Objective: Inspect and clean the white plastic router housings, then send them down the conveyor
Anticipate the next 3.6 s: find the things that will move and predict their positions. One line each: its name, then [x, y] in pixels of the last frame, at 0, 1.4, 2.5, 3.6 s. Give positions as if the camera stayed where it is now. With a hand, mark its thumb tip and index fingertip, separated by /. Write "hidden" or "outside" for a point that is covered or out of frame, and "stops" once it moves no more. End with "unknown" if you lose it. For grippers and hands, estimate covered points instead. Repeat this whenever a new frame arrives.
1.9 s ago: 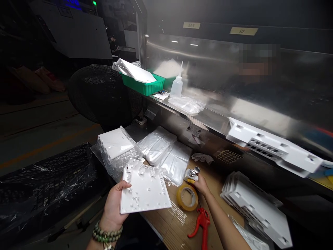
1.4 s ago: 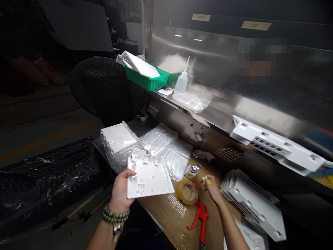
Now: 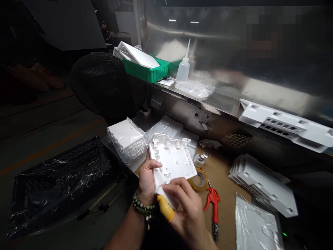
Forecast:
white plastic router housing: [173, 162] [156, 167] [164, 183] [174, 182]
small white cleaning sponge: [168, 197] [205, 174] [177, 164] hidden
red air blow gun: [214, 201] [214, 201] [214, 201] [210, 207]
left hand: [162, 164]/[160, 141] [128, 172]/[136, 147] [160, 194]/[164, 159] [146, 170]/[164, 158]
right hand: [168, 195]/[166, 190] [212, 179]/[207, 173] [189, 173]/[184, 165] [208, 189]/[208, 180]

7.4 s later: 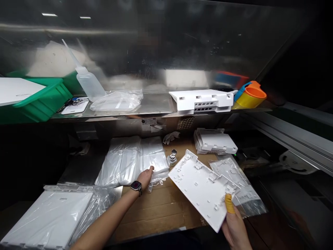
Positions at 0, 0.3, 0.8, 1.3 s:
white plastic router housing: [203, 188] [199, 188] [175, 187] [173, 188]
left hand: [156, 175]/[155, 171] [153, 167]/[153, 166] [160, 175]/[159, 173] [152, 166]/[153, 164]
right hand: [225, 193]/[218, 189] [216, 194]/[210, 188] [184, 196]/[180, 191] [180, 197]/[175, 190]

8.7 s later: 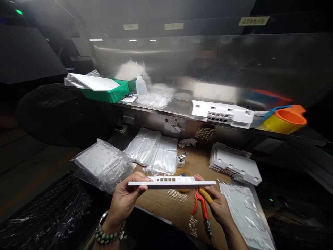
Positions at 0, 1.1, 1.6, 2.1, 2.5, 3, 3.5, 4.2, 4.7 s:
white plastic router housing: [172, 183] [137, 178] [146, 172] [142, 177] [146, 176] [131, 182] [137, 196] [145, 198] [155, 190]
small white cleaning sponge: hidden [182, 178] [141, 202] [127, 216] [128, 219] [181, 177] [177, 158] [149, 173] [182, 164]
left hand: [146, 185]/[148, 185] [111, 173]/[126, 162] [120, 167]/[138, 157] [120, 171]/[131, 159] [116, 173]/[132, 159] [92, 180]/[108, 168] [100, 186]/[121, 174] [143, 188]/[141, 171] [134, 181]/[143, 173]
right hand: [200, 190]/[195, 182] [183, 181]/[182, 177] [138, 207]/[135, 198] [132, 220]/[127, 214] [132, 226]/[129, 216] [184, 185]/[180, 180] [184, 163]/[179, 158] [157, 178]/[152, 171] [182, 171]/[181, 163]

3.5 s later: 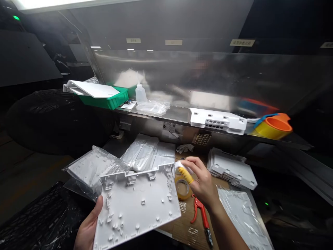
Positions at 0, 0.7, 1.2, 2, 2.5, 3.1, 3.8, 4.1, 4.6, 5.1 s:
white plastic router housing: [138, 206] [147, 208] [157, 199] [157, 184] [158, 186] [157, 186] [156, 186] [155, 188] [153, 183] [151, 187]
small white cleaning sponge: [179, 165] [152, 181] [184, 171] [196, 171] [201, 156] [178, 184] [168, 188] [173, 181] [191, 175] [181, 190]
left hand: [99, 197]/[122, 183] [146, 197]/[143, 179] [134, 191]/[143, 182] [123, 181]/[143, 176] [137, 207]/[149, 193] [135, 204]/[153, 191] [137, 206]/[154, 195] [138, 205]/[153, 196] [134, 204]/[151, 195] [138, 206]/[141, 189]
right hand: [186, 170]/[181, 165] [160, 186]/[156, 179] [184, 178]/[182, 170] [192, 177]/[195, 169] [201, 161]/[203, 155] [175, 188]/[176, 180] [170, 194]/[169, 188] [172, 191]/[170, 186] [188, 175]/[188, 171] [185, 189]/[183, 183]

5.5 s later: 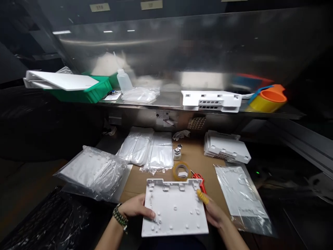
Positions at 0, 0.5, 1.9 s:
white plastic router housing: [174, 207] [204, 194] [179, 190]
left hand: [154, 214]/[158, 204] [160, 164]/[160, 161] [160, 168]/[167, 159]
right hand: [198, 192]/[188, 194] [229, 207]/[222, 200] [200, 199]/[193, 193]

